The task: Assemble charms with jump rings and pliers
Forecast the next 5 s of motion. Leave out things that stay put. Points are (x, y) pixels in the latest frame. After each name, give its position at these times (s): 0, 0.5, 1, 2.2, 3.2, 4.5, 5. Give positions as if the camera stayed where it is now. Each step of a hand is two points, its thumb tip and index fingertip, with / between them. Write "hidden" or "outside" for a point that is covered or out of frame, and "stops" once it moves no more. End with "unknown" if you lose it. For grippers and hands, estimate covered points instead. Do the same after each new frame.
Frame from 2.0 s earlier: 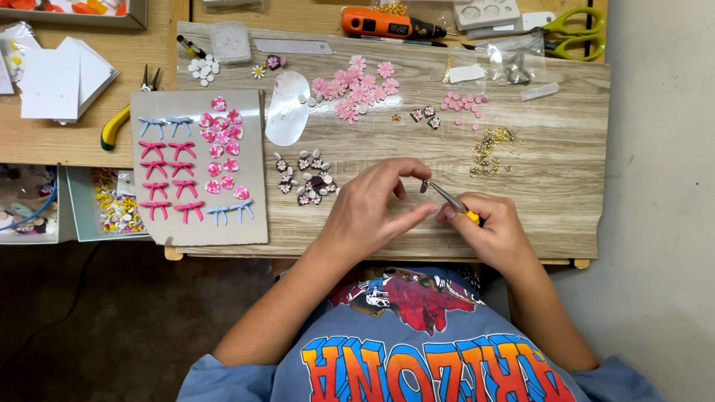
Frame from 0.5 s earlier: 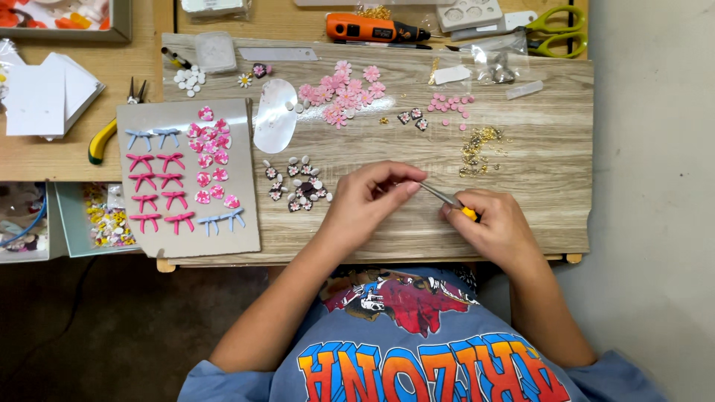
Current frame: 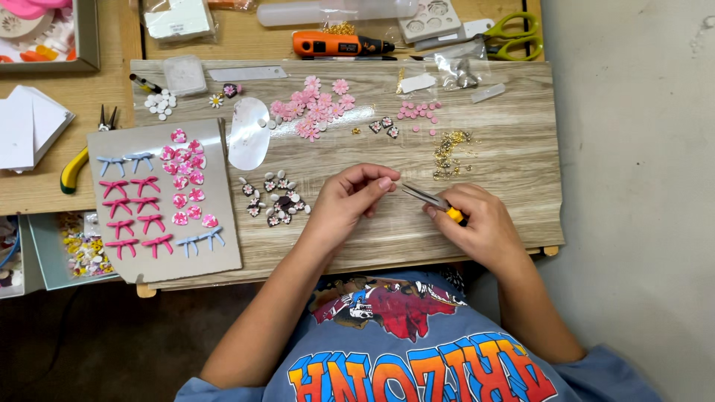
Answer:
yellow-handled needle-nose pliers: (441, 205) (458, 191) (516, 161) (520, 166) (404, 201) (412, 210) (412, 212)
small metal jump ring: hidden hidden hidden hidden (369, 176) (378, 192) (379, 197)
left hand: (390, 181)/(394, 174) (409, 183)/(411, 167) (467, 162)/(467, 160) (473, 152)/(469, 147) (363, 180)/(364, 178) (369, 201)/(367, 196) (371, 202)/(372, 202)
right hand: (430, 210)/(438, 214) (444, 195)/(450, 196) (504, 162)/(511, 162) (505, 161)/(502, 160) (396, 207)/(406, 219) (398, 223)/(394, 226) (401, 220)/(400, 227)

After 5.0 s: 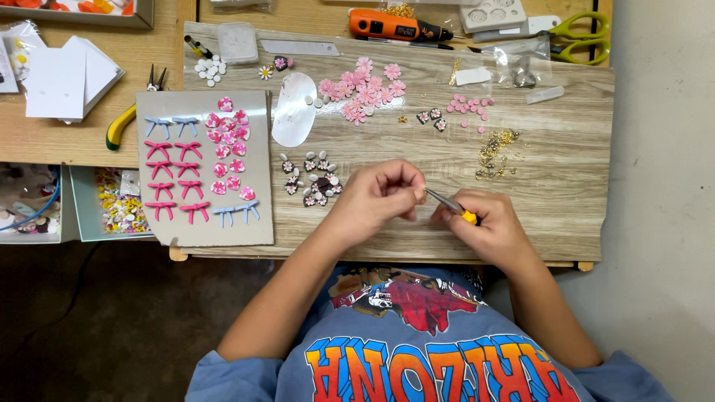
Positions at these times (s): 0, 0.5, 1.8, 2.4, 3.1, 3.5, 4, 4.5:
yellow-handled needle-nose pliers: (456, 208) (477, 198) (457, 206) (465, 208) (467, 211) (468, 211) (464, 213) (461, 213)
dark floral charm: hidden (416, 187) (433, 182) (446, 192) (446, 198) (448, 198) (443, 200) (445, 204)
white round disc charm: hidden hidden hidden hidden hidden (434, 170) (443, 181) (445, 190)
small metal jump ring: (426, 189) (447, 172) hidden hidden hidden hidden hidden hidden
left hand: (419, 193)/(420, 193) (415, 192)/(416, 181) (427, 184)/(430, 170) (397, 188)/(399, 178) (425, 171)/(432, 165) (436, 177)/(444, 159) (440, 190)/(441, 172) (437, 191)/(440, 183)
right hand: (443, 214)/(441, 222) (463, 204)/(459, 211) (437, 215)/(430, 223) (445, 203)/(439, 208) (446, 207)/(439, 216) (448, 211)/(442, 220) (443, 214)/(439, 225) (441, 220)/(437, 233)

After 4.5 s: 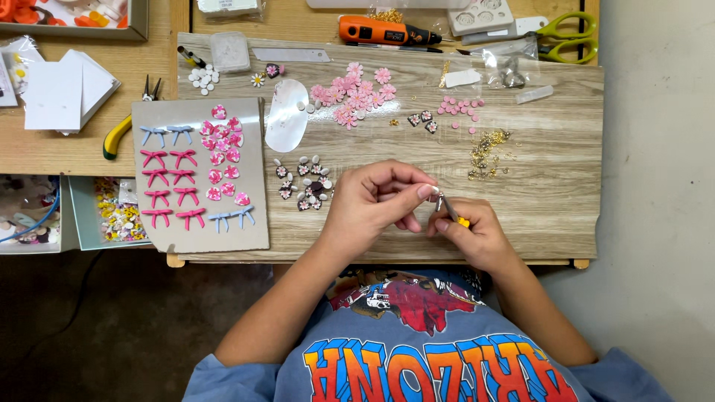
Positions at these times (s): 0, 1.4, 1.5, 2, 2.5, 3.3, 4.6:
yellow-handled needle-nose pliers: (454, 213) (469, 222) (470, 221) (474, 220) (470, 213) (464, 211) (463, 208)
dark floral charm: (438, 204) (440, 231) (439, 231) (442, 231) (452, 213) (450, 202) (451, 196)
white round disc charm: (435, 190) (442, 224) (442, 225) (446, 224) (455, 205) (450, 196) (447, 191)
left hand: (427, 191)/(430, 183) (435, 229)/(437, 218) (434, 230)/(437, 220) (438, 230)/(440, 220) (442, 215)/(442, 205) (438, 202)/(437, 196) (446, 203)/(442, 173)
right hand: (434, 220)/(431, 233) (455, 208)/(454, 203) (459, 205)/(460, 201) (461, 205)/(463, 203) (451, 205)/(451, 203) (444, 203)/(446, 209) (446, 203)/(450, 217)

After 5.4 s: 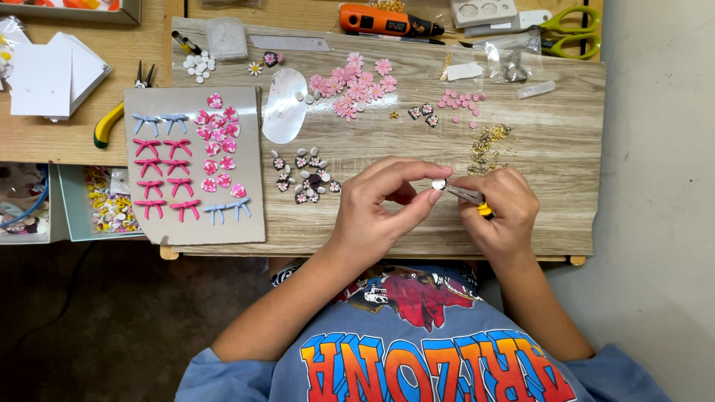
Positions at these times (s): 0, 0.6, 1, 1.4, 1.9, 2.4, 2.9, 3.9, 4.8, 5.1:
yellow-handled needle-nose pliers: (474, 200) (478, 204) (471, 204) (471, 204) (471, 205) (468, 201) (471, 198) (462, 198) (464, 192) (466, 184)
dark floral charm: (441, 182) (432, 197) (435, 198) hidden hidden hidden hidden hidden (421, 198) (430, 195)
left hand: (443, 191)/(445, 170) (427, 193)/(443, 176) (431, 196)/(446, 178) (431, 193)/(445, 177) (431, 193)/(445, 178) (429, 190)/(434, 171) (429, 191)/(432, 171) (425, 184)/(434, 168) (424, 189)/(425, 180) (433, 201)/(431, 179)
right hand: (456, 193)/(452, 184) (466, 197)/(459, 178) (457, 197)/(456, 181) (457, 198)/(455, 182) (455, 195)/(455, 182) (460, 197)/(450, 179) (462, 193)/(454, 178) (456, 193)/(448, 183) (433, 185)/(434, 187) (432, 185)/(436, 187)

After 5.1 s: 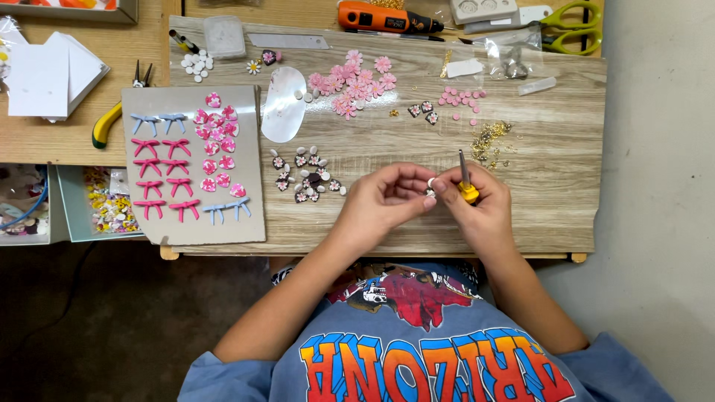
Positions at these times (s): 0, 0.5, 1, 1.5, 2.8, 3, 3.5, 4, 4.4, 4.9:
yellow-handled needle-nose pliers: (467, 182) (473, 180) (466, 194) (466, 192) (456, 191) (453, 187) (446, 184) (429, 177) (436, 178) (532, 158)
white round disc charm: (431, 182) (435, 181) (438, 180) (439, 181) (427, 188) (407, 183) (355, 171) hidden hidden hidden
left hand: (433, 199)/(432, 177) (433, 193)/(438, 171) (427, 188)/(428, 174) (426, 192)/(423, 194) (414, 174)/(421, 181) (419, 181)/(426, 170) (356, 177)/(357, 162) (290, 170)/(296, 153) (315, 160)/(315, 149) (468, 150)/(468, 142)
right hand: (433, 183)/(436, 185) (442, 182)/(447, 184) (440, 179)/(448, 186) (440, 181)/(450, 188) (429, 186)/(436, 192) (424, 184)/(431, 187) (415, 182)/(412, 175) (403, 177)/(401, 179) (410, 177)/(408, 174) (512, 168)/(516, 154)

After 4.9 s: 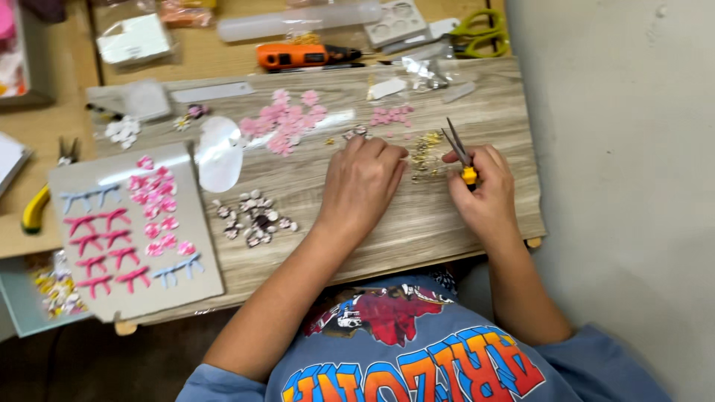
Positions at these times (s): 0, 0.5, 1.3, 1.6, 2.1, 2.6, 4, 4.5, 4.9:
yellow-handled needle-nose pliers: (465, 162) (499, 159) (493, 159) (494, 159) (494, 160) (488, 160) (486, 162) stops
left hand: (404, 166)/(402, 158) (431, 148)/(430, 148) (441, 146)/(442, 150) (435, 149)/(434, 153) (433, 150)/(431, 152) (443, 158)/(448, 156) (413, 179)/(419, 174) (414, 191)/(423, 183) (409, 194)/(415, 191)
right hand: (449, 174)/(449, 161) (484, 169)/(485, 154) (482, 167)/(481, 156) (482, 168)/(481, 156) (482, 168)/(481, 156) (476, 167)/(474, 154) stops

